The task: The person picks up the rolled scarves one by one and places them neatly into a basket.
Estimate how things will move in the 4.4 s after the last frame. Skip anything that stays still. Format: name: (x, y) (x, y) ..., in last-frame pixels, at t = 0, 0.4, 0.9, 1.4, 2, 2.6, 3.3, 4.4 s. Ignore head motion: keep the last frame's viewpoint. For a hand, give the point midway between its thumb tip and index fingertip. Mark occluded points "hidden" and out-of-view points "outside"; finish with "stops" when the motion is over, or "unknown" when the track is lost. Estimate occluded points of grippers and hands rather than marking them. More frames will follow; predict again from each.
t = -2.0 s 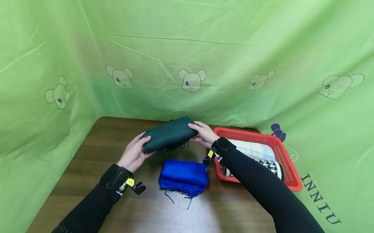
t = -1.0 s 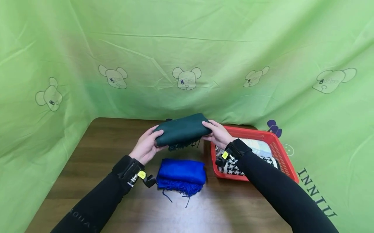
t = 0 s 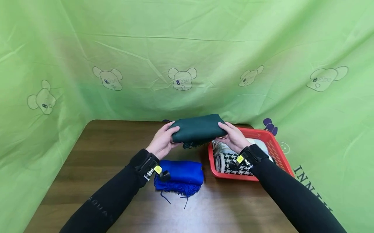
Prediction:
dark green rolled scarf: (198, 129) (208, 130) (221, 131) (232, 133) (241, 136) (242, 138) stops
left hand: (180, 125) (190, 124) (204, 124) (215, 125) (224, 127) (225, 129) stops
right hand: (223, 122) (234, 124) (247, 126) (257, 129) (267, 133) (269, 135) (267, 137) (265, 138)

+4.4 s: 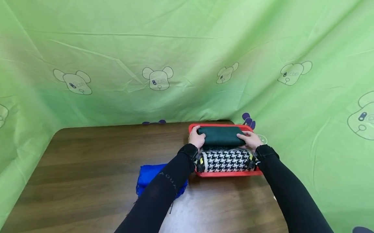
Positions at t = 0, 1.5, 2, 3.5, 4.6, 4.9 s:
left hand: (205, 129) (198, 122) (185, 123) (147, 150) (142, 166) (140, 169)
right hand: (244, 133) (243, 120) (228, 120) (200, 152) (193, 177) (196, 179)

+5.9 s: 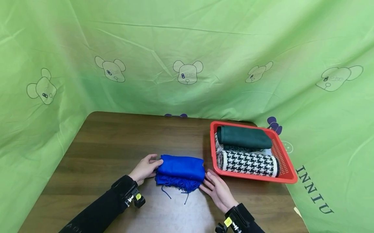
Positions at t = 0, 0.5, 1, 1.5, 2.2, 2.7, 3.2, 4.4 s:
blue fringed scarf: (181, 170) (181, 171) (181, 170) (180, 170) (180, 169) (178, 168) (178, 162) (186, 152)
left hand: (163, 159) (165, 161) (167, 162) (167, 163) (166, 163) (164, 161) (162, 155) (168, 143)
right hand: (212, 173) (208, 171) (207, 170) (205, 170) (203, 170) (200, 170) (201, 163) (213, 152)

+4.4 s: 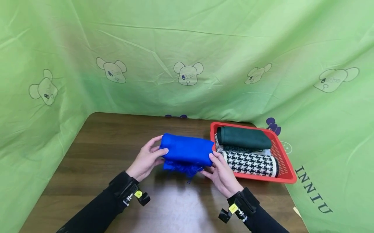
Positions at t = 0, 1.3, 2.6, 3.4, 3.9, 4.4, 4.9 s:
blue fringed scarf: (186, 152) (218, 150) (249, 157) (251, 157) (250, 153) (250, 156) hidden
left hand: (169, 143) (201, 140) (233, 147) (236, 149) (236, 148) (236, 152) unknown
right hand: (214, 153) (245, 151) (278, 161) (279, 158) (276, 151) (274, 156) unknown

